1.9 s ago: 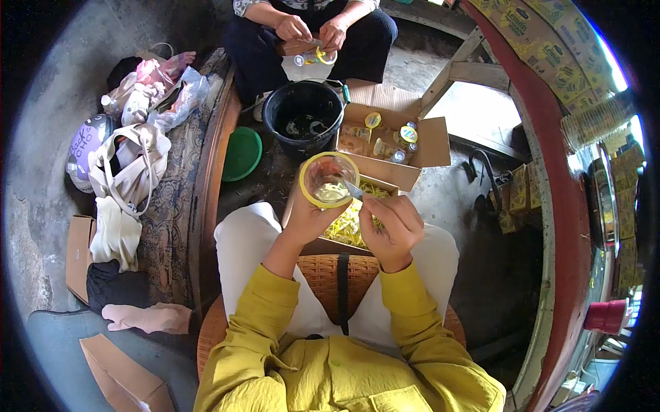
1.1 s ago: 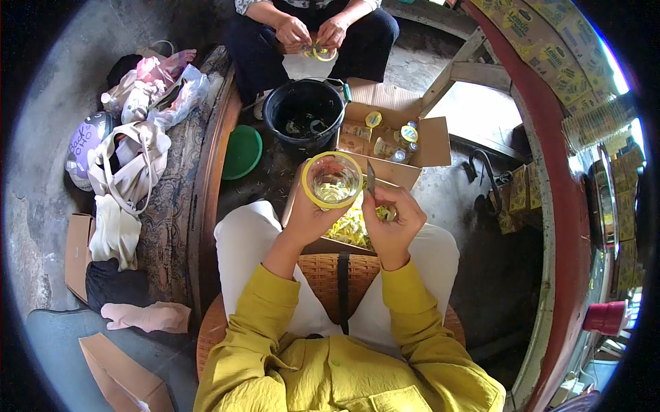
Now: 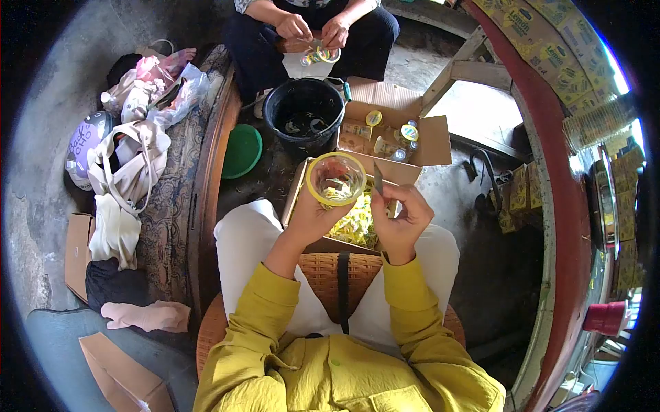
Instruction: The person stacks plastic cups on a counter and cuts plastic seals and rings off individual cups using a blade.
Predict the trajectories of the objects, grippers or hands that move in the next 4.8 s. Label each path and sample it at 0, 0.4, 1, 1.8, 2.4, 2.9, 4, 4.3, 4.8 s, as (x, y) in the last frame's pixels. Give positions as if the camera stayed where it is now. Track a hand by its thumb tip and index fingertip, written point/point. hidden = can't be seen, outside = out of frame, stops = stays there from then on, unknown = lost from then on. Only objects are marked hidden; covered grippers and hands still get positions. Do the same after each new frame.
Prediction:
clear plastic cup with yellow rim: (336, 180) (334, 182) (342, 187) (350, 196) (352, 199) (319, 177) (324, 173) (313, 104) (299, 87)
small metal blade: (377, 178) (381, 164) (368, 168) (372, 167) (371, 169) (383, 162) (384, 197) (377, 212) (375, 204)
left hand: (355, 202)/(337, 164) (352, 196)/(329, 159) (354, 201)/(338, 166) (359, 211)/(348, 172) (362, 215)/(352, 177) (343, 200)/(325, 157) (336, 195)/(315, 154) (318, 127)/(297, 99) (293, 94)/(286, 83)
right hand: (376, 193)/(383, 188) (375, 185)/(382, 177) (372, 186)/(373, 183) (378, 183)/(379, 182) (377, 183)/(380, 183) (377, 181)/(383, 176) (380, 209)/(384, 200) (378, 212)/(381, 202) (374, 208)/(375, 200)

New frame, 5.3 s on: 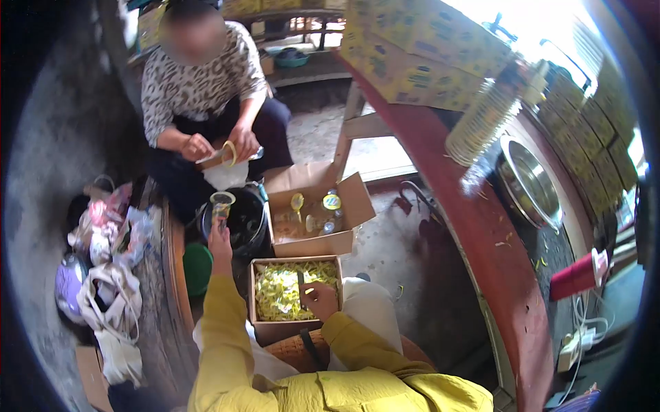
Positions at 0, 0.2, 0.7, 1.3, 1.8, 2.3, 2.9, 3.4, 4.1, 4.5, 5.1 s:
clear plastic cup with yellow rim: (221, 209) (260, 148) (377, 87) (514, 53) (518, 71) (514, 93) hidden hidden hidden hidden hidden
plastic cup with yellow lemon seal: (313, 225) (313, 225) (313, 225) (313, 225) (313, 225) (313, 225) (313, 225) (313, 225) (306, 203) (243, 244) (252, 277)
small metal blade: (301, 286) (302, 288) (301, 289) hidden hidden (299, 287) (306, 298) (310, 305) (305, 297) (302, 292) (261, 252)
left hand: (219, 219)/(219, 217) (240, 167)/(242, 163) outside (539, 26)/outside (523, 105)/(486, 65) (494, 110)/(470, 58) (319, 227)/(318, 214) (318, 219)/(306, 236) (306, 190)/(309, 192) (259, 256)/(243, 236) (267, 287)/(246, 265)
right hand: (302, 295)/(302, 288) (301, 295)/(301, 287) (303, 299)/(302, 291) (303, 299)/(303, 290) (298, 297)/(297, 289) (299, 294)/(300, 287) (301, 315)/(295, 308) (313, 315)/(308, 306) (309, 335)/(300, 318) (310, 299)/(309, 287) (274, 267)/(268, 248)

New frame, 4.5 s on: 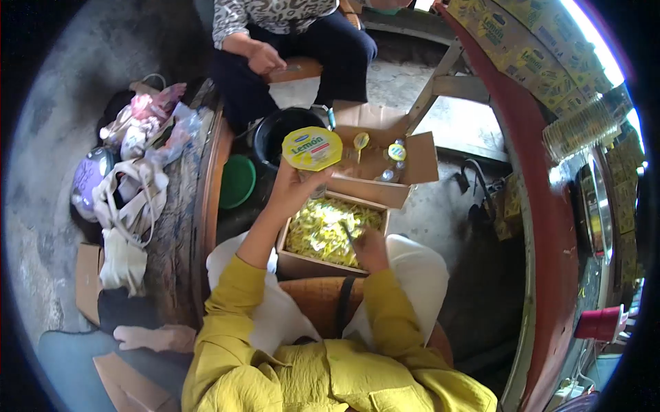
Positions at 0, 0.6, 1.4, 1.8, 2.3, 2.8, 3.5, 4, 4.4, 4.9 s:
plastic cup with yellow lemon seal: (312, 154) (308, 197) (310, 190) (312, 191) (310, 190) (310, 206) (316, 216) (316, 216) (314, 214) (305, 202)
small metal blade: (348, 233) (331, 170) (312, 189) (312, 189) (315, 197) (314, 206) (308, 215) (310, 218) (321, 214) (352, 187)
left hand: (328, 173)/(315, 145) (322, 213)/(306, 180) (325, 207)/(310, 173) (325, 209)/(312, 175) (326, 207)/(310, 174) (318, 228)/(315, 192) (320, 246)/(325, 203) (320, 242)/(325, 203) (320, 237)/(321, 197) (311, 229)/(311, 187)
right hand: (354, 243)/(357, 229) (341, 190)/(342, 167) (325, 206)/(318, 191) (325, 208)/(318, 194) (333, 214)/(323, 202) (344, 217)/(331, 207) (336, 222)/(322, 217) (338, 221)/(324, 219) (354, 215)/(338, 214) (372, 198)/(364, 186)

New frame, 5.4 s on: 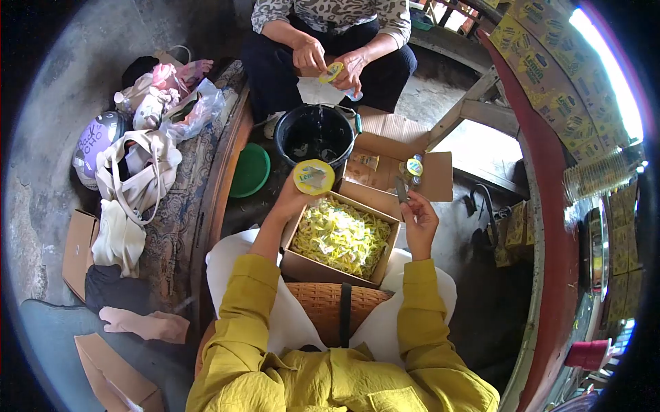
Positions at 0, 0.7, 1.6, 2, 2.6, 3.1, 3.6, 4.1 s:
plastic cup with yellow lemon seal: (313, 179) (305, 150) (308, 155) (317, 156) (306, 148) (312, 146) (309, 149) (304, 156)
left hand: (326, 197)/(315, 166) (317, 156)/(302, 149) (306, 163)/(300, 151) (314, 154)/(313, 153) (301, 151)/(299, 148) (307, 163)/(303, 148) (304, 163)/(298, 150) (302, 171)/(295, 153)

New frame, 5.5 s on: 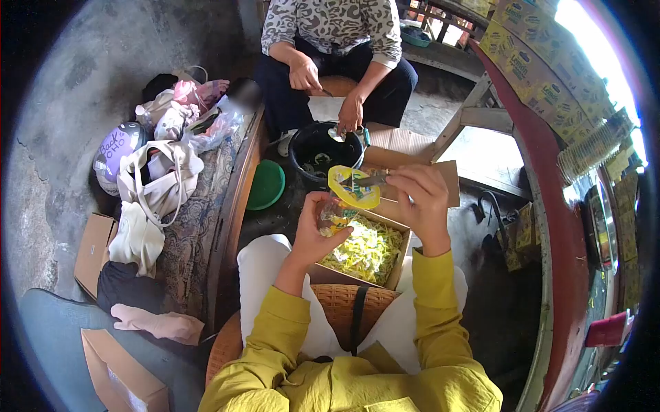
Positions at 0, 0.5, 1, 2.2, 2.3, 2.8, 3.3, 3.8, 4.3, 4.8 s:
plastic cup with yellow lemon seal: (345, 199) (359, 206) (362, 206) (366, 219) (367, 218) (362, 211) (358, 215) (360, 210) stops
small metal blade: (369, 180) (377, 189) (379, 192) (382, 201) (383, 201) (380, 199) (380, 206) (379, 202) (384, 198) (385, 198)
left hand: (351, 228)/(331, 200) (354, 236)/(344, 206) (359, 237)/(345, 199) (351, 247)/(365, 223) (349, 246)/(365, 221) (359, 243)/(355, 202) (354, 250)/(358, 214) (355, 239)/(352, 201) (356, 237)/(348, 203) (354, 238)/(348, 206)
right hand: (400, 185)/(394, 180) (406, 194)/(401, 189) (404, 195)/(401, 191) (401, 200)/(398, 180) (403, 202)/(400, 182) (404, 202)/(398, 178) (399, 206)/(396, 181) stops

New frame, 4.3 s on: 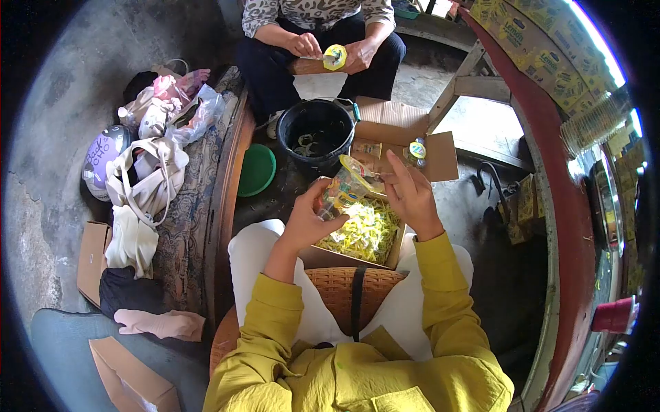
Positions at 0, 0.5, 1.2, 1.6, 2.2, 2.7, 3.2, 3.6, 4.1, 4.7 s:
plastic cup with yellow lemon seal: (349, 188) (348, 188) (351, 190) (344, 189) (348, 190) (349, 189) (355, 195) (358, 201) (364, 198) (360, 193)
small metal blade: (373, 176) (375, 176) (377, 176) (381, 176) (370, 182) (372, 183) (377, 180) (373, 191) (382, 182) (379, 180)
left hand: (347, 219)/(336, 184) (345, 220)/(337, 186) (347, 225)/(346, 188) (344, 221)/(341, 182) (345, 221)/(340, 185) (344, 221)/(337, 180) (349, 229)/(346, 188) (349, 243)/(358, 206) (355, 233)/(361, 194) (355, 226)/(346, 184)
right hand: (389, 182)/(390, 152) (388, 183)/(387, 152) (391, 184)/(394, 154) (405, 178)/(401, 170) (394, 188)/(388, 180) (397, 181)/(393, 158) (388, 183)/(388, 159) (390, 187)/(389, 162) (395, 185)/(393, 158) (399, 188)/(388, 156)

